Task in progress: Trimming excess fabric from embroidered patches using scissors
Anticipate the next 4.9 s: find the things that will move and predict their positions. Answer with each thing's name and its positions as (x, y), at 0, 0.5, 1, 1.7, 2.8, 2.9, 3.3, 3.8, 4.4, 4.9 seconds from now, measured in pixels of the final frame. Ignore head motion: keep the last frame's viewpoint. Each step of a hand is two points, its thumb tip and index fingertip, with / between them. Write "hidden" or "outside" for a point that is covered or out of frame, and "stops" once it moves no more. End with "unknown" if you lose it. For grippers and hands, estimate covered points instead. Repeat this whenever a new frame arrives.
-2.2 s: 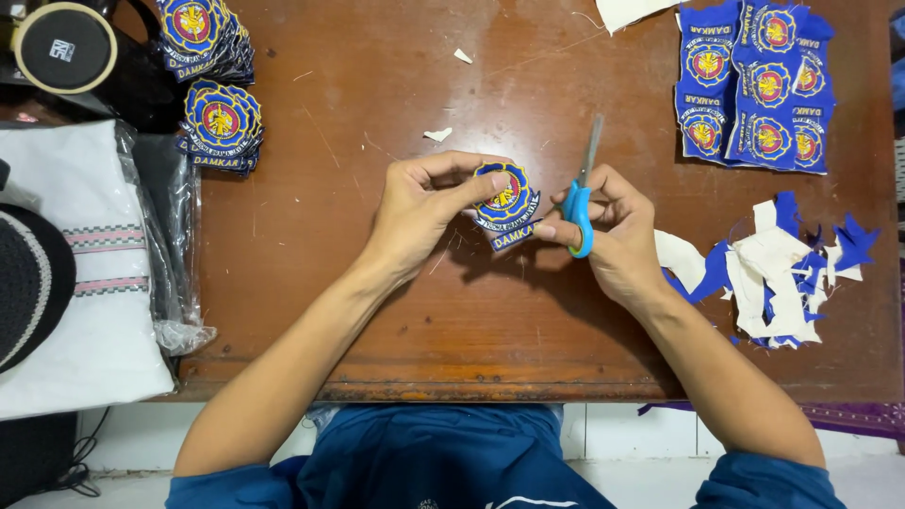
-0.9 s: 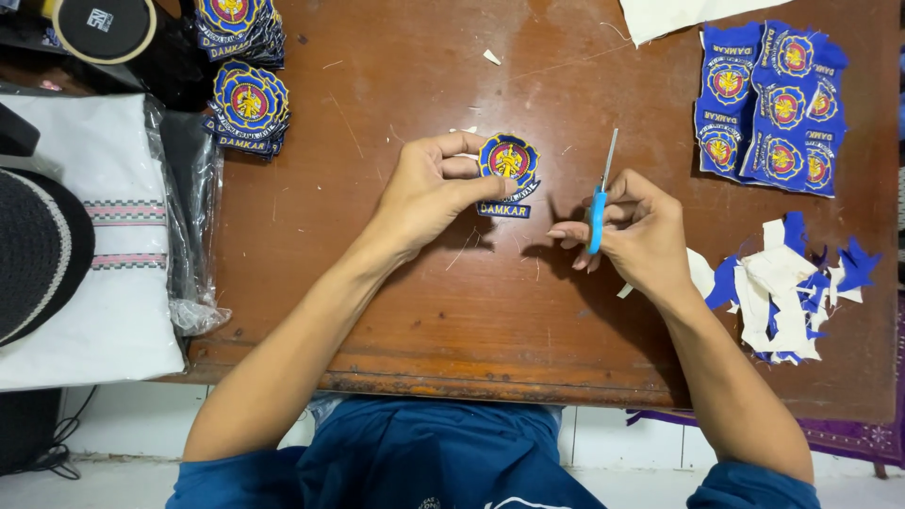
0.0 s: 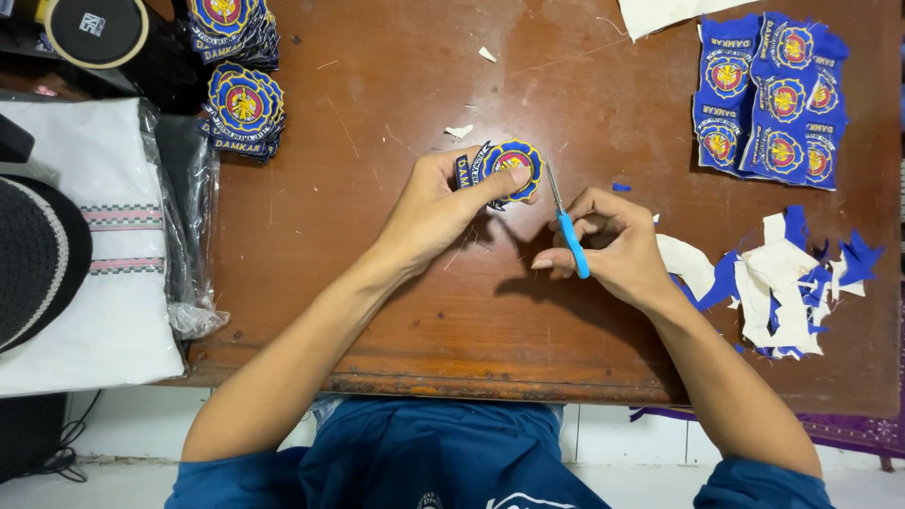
blue-handled scissors: (564, 218) (562, 230) (561, 228) (562, 225) (586, 208) (593, 204) (597, 199) (576, 211) (581, 223) (624, 186)
single embroidered DAMKAR patch: (502, 173) (513, 189) (515, 191) (516, 189) (508, 180) (509, 175) (515, 157) (511, 174) (512, 185) (548, 225)
left hand: (520, 177)/(518, 182) (540, 187)/(530, 183) (541, 195)/(533, 193) (538, 190)/(531, 188) (535, 184)/(529, 179) (537, 179)/(530, 172) (540, 168)/(521, 132) (530, 162)/(525, 154) (523, 175)/(520, 170) (555, 216)/(551, 187)
right hand: (539, 260)/(555, 230) (533, 275)/(546, 238) (533, 272)/(546, 239) (527, 265)/(545, 235) (556, 236)/(575, 216) (557, 235)/(578, 215) (565, 224)/(585, 206) (535, 249)/(562, 227) (558, 273)/(574, 240) (572, 205)/(607, 181)

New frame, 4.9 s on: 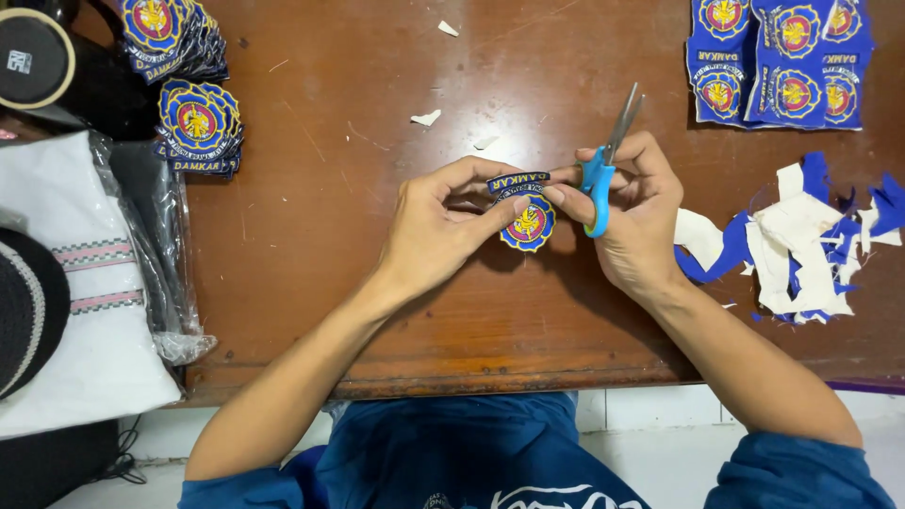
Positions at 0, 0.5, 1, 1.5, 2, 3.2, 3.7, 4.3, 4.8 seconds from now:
blue-handled scissors: (604, 160) (607, 158) (600, 169) (589, 184) (584, 189) (562, 233) (547, 231) (550, 225) (556, 227)
single embroidered DAMKAR patch: (523, 212) (527, 215) (544, 215) (540, 220) (534, 224) (502, 199) (494, 197) stops
left hand: (527, 204)/(521, 172) (530, 210)/(524, 173) (538, 204)/(542, 196) (541, 205)/(541, 202) (536, 200)/(537, 201) (502, 166)/(498, 164) (495, 165)/(493, 164) (496, 168)/(494, 168) (488, 157)/(484, 155)
right hand: (548, 187)/(585, 155) (553, 182)/(593, 157) (550, 194)/(590, 165) (543, 202)/(582, 171) (542, 205)/(581, 174) (555, 286)/(560, 266) (539, 269)/(544, 269) (543, 255)/(547, 263) (540, 275)/(555, 264)

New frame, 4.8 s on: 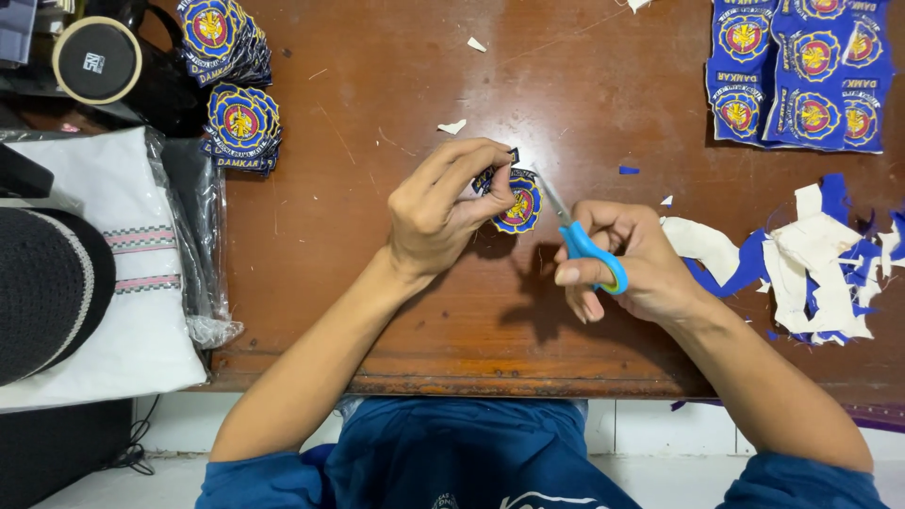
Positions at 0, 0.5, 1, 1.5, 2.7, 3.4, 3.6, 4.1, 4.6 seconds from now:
blue-handled scissors: (573, 232) (600, 187) (606, 182) (585, 206) (577, 203) (565, 206) (565, 206) (566, 209) (580, 206)
single embroidered DAMKAR patch: (513, 194) (539, 220) (540, 212) (521, 234) (486, 214) (486, 225) stops
left hand: (511, 162)/(507, 160) (536, 187)/(526, 184) (492, 153)/(503, 129) (530, 194)/(534, 181) (493, 187)/(493, 177) (500, 196)/(493, 191) stops
right hand: (555, 278)/(570, 268) (555, 214)/(588, 179) (558, 206)/(598, 173) (537, 229)/(572, 188) (595, 208)/(586, 184) (591, 194)/(582, 189) (588, 194)/(581, 190) (588, 198)/(586, 192) (600, 191)/(593, 190)

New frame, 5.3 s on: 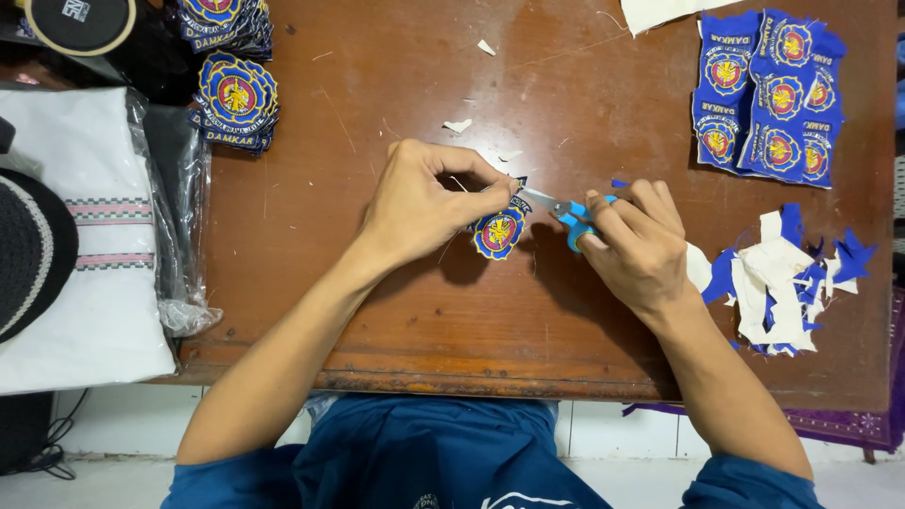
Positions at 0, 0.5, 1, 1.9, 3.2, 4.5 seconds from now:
blue-handled scissors: (567, 212) (585, 208) (566, 246) (575, 238) (571, 239) (620, 187)
single embroidered DAMKAR patch: (498, 221) (502, 218) (509, 203) (514, 197) (518, 208) (533, 243)
left hand: (517, 187)/(509, 184) (517, 184)/(510, 179) (516, 182)/(523, 167) (518, 181)/(526, 165) (525, 179)/(525, 168) (549, 215)/(554, 194)
right hand: (592, 203)/(587, 200) (608, 199)/(600, 195) (565, 295)/(564, 263) (591, 270)/(551, 266) (560, 283)/(557, 256) (568, 211)/(610, 192)

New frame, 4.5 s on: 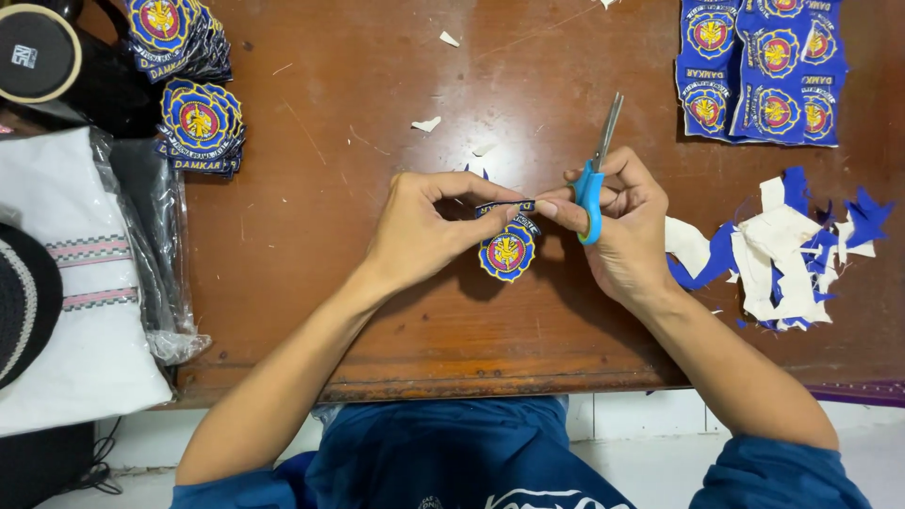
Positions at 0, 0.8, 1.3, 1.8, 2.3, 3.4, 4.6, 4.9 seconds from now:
blue-handled scissors: (594, 173) (596, 169) (586, 177) (598, 169) (615, 157) (528, 229) stops
single embroidered DAMKAR patch: (506, 240) (503, 238) (480, 216) (509, 218) (487, 194) (473, 195) stops
left hand: (515, 212)/(519, 189) (510, 209)/(512, 191) (495, 190)/(497, 169) (515, 235)/(515, 197) (499, 202)/(501, 177) (496, 175)/(491, 179) (491, 174)/(484, 173) (493, 174)/(484, 171)
right hand: (542, 202)/(584, 178) (546, 192)/(581, 171) (535, 207)/(565, 178) (546, 193)/(585, 167) (561, 179)/(596, 159) (493, 269)/(517, 234) stops

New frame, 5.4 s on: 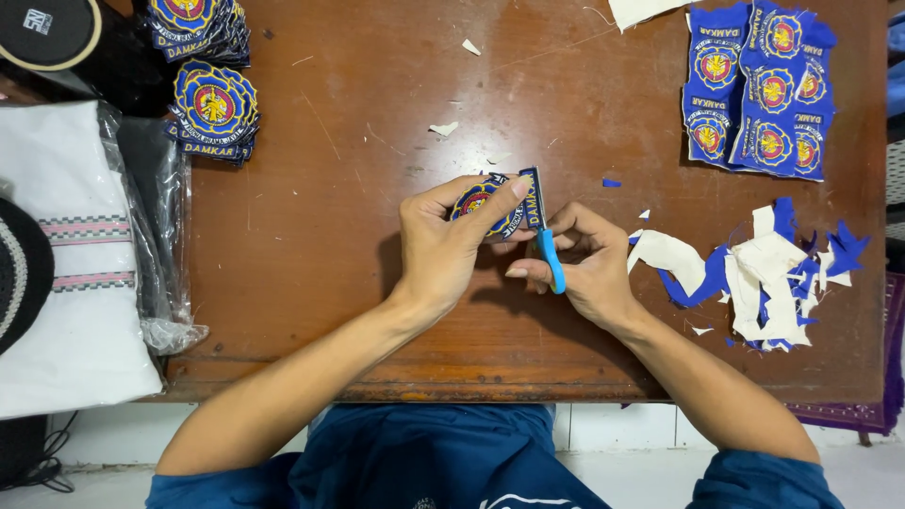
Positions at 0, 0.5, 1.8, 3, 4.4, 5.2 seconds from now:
blue-handled scissors: (546, 235) (547, 236) (548, 235) (609, 201) (547, 238) (546, 236)
single embroidered DAMKAR patch: (496, 204) (496, 203) (497, 208) (509, 191) (474, 162) (482, 170)
left hand: (529, 184)/(521, 180) (526, 185)/(518, 179) (534, 189)/(524, 185) (535, 209)/(552, 191) (515, 182)/(495, 161) (526, 180)/(504, 166)
right hand: (509, 269)/(537, 241) (508, 273)/(534, 245) (509, 273)/(535, 242) (561, 229)/(595, 207) (514, 279)/(534, 238) (513, 269)/(532, 239)

